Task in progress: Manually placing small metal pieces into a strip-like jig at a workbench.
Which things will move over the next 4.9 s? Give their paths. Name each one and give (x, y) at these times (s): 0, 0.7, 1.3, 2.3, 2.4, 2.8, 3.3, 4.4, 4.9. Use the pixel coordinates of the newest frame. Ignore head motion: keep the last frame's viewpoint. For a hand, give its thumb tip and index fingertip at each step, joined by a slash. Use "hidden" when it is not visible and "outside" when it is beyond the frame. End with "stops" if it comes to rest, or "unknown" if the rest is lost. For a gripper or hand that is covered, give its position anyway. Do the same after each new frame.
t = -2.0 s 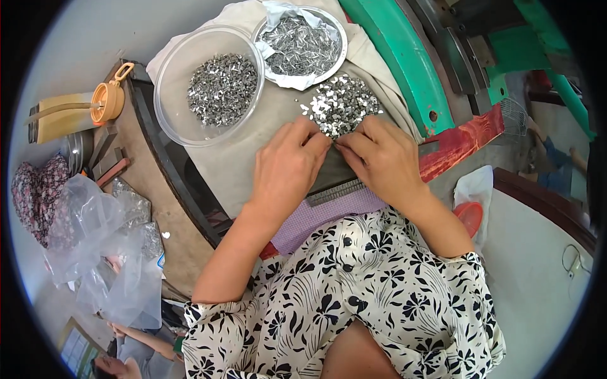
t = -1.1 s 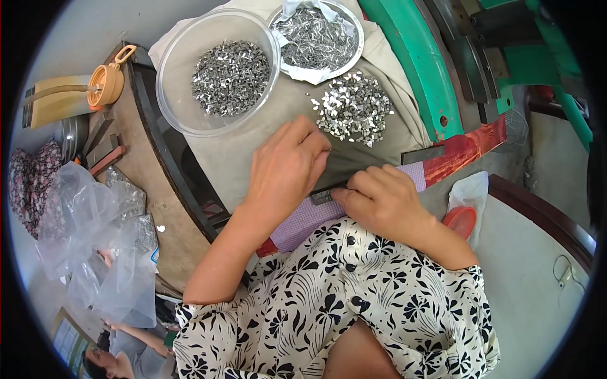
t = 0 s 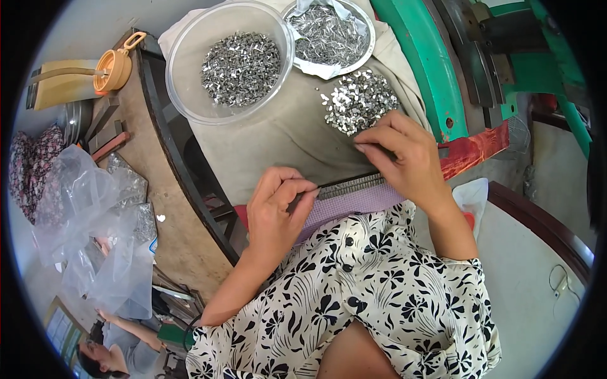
left hand: (310, 194)/(308, 188) (321, 200)/(314, 187) (326, 197)/(322, 189) (335, 141)/(336, 134) (334, 142)/(333, 134) (306, 156)/(306, 147) (333, 141)/(330, 136) (321, 200)/(322, 191) (330, 202)/(329, 184)
right hand: (361, 151)/(361, 144) (355, 154)/(354, 148) (357, 182)/(364, 175) (365, 189)/(372, 183) (357, 194)/(362, 186) (347, 197)/(349, 187) (368, 142)/(364, 134) (356, 188)/(360, 182) (372, 161)/(372, 151)

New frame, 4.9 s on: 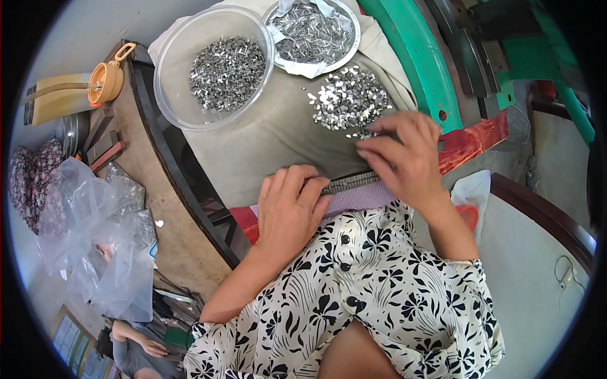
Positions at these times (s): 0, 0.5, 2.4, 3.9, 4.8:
dark slotted metal jig strip: (349, 182) (350, 183) (346, 189) (359, 182) (361, 178)
left hand: (324, 201)/(323, 183) (336, 197)/(337, 184) (401, 253)/(430, 250) (349, 191)/(350, 183) (353, 192)/(354, 182)
right hand: (365, 158)/(364, 148) (358, 159)/(358, 152) (385, 157)/(384, 146) (369, 150)/(365, 140) (375, 185)/(377, 176)

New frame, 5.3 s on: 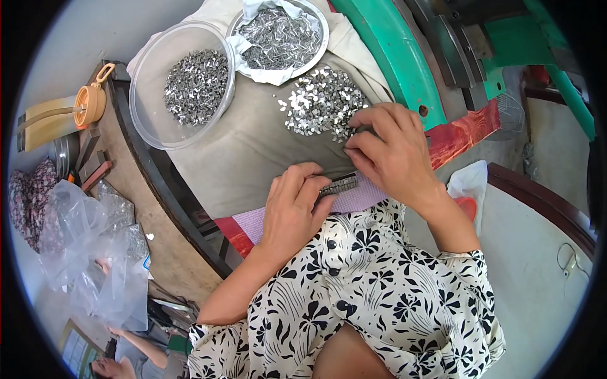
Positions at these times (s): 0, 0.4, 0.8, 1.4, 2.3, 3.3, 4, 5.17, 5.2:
dark slotted metal jig strip: (339, 185) (341, 180) (344, 183) (347, 182) (328, 189) (337, 186) (326, 188) stops
left hand: (328, 201)/(324, 182) (337, 195)/(340, 183) (337, 194)/(340, 188) (339, 192)/(339, 185) (306, 167)/(305, 161) (334, 200)/(328, 182) (306, 211)/(310, 194) (291, 209)/(286, 199) (291, 209)/(286, 199)
right hand: (356, 153)/(354, 143) (362, 191)/(361, 183) (356, 153)/(352, 142) (351, 153)/(348, 145) (363, 195)/(358, 186) (365, 196)/(358, 186) (363, 196)/(356, 185) (364, 196)/(361, 172) (364, 195)/(360, 172)

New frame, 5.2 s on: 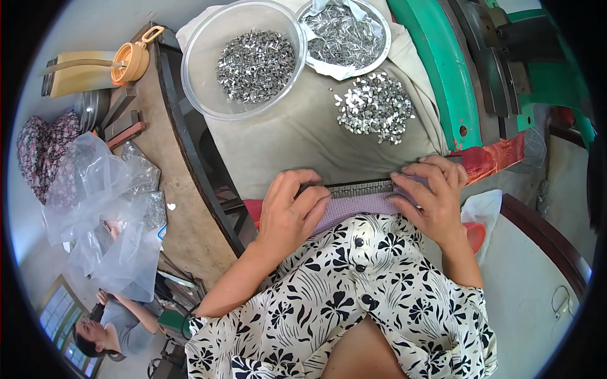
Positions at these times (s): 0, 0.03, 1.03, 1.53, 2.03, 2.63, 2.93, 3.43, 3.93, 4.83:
dark slotted metal jig strip: (358, 189) (358, 188) (349, 179) (352, 177) (353, 180) (353, 180) (351, 179) (353, 180) (355, 179) (356, 175)
left hand: (323, 203)/(321, 192) (323, 203)/(320, 191) (315, 196)/(312, 179) (317, 194)/(314, 179) (318, 195)/(315, 180) (318, 196)/(315, 181) (317, 197)/(315, 181) (315, 199)/(315, 183) (317, 196)/(314, 181) (322, 192)/(318, 174)
right hand: (394, 201)/(396, 178) (394, 201)/(396, 178) (385, 186)/(385, 174) (381, 201)/(380, 192) (393, 183)/(395, 176) (394, 160)/(387, 149) (402, 164)/(400, 154) (404, 186)/(405, 176) (400, 190)/(393, 180) (396, 174)/(397, 169)

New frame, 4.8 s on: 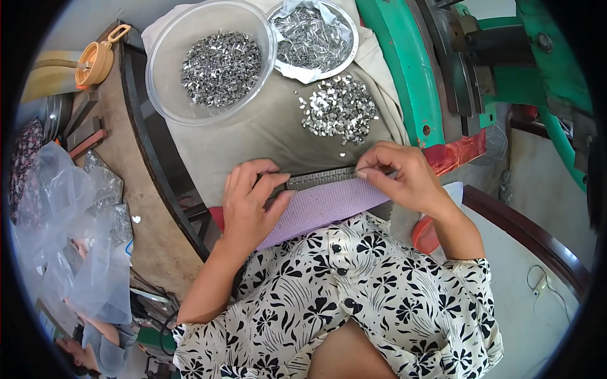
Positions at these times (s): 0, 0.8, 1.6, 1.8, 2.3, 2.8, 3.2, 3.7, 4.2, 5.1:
left hand: (287, 195)/(283, 178) (316, 174)/(318, 164) (322, 158)/(321, 153) (312, 157)/(309, 152) (343, 183)/(342, 176) (344, 186)/(342, 173) (305, 200)/(299, 181) (284, 198)/(281, 184) (294, 200)/(293, 177) (266, 146)/(266, 133)
right hand: (361, 175)/(361, 169) (360, 160)/(357, 153) (355, 180)/(355, 171) (363, 161)/(363, 152) (365, 167)/(365, 157) (368, 180)/(366, 168) (361, 185)/(358, 176) (355, 182)/(354, 174) (322, 53)/(321, 46) (282, 40)/(286, 33)

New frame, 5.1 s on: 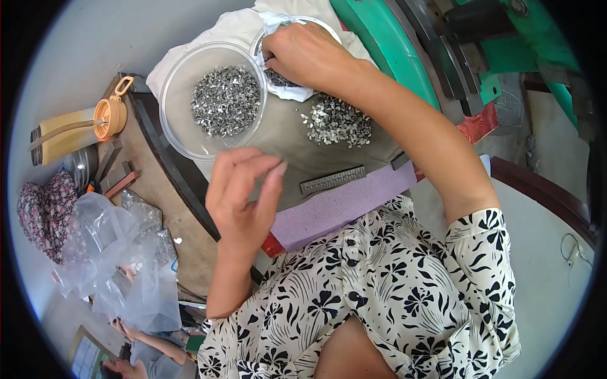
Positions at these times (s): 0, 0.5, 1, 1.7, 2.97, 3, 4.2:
left hand: (277, 166)/(273, 157) (307, 161)/(307, 149) (360, 182)/(358, 176) (326, 149)/(325, 137) (241, 95)/(231, 75) (242, 93)/(233, 74) (304, 49)/(303, 44)
right hand: (274, 61)/(276, 53) (271, 63)/(277, 55) (287, 58)/(286, 53) (290, 65)/(293, 57) (297, 71)/(298, 64) (297, 69)/(299, 62) (318, 39)/(303, 50)

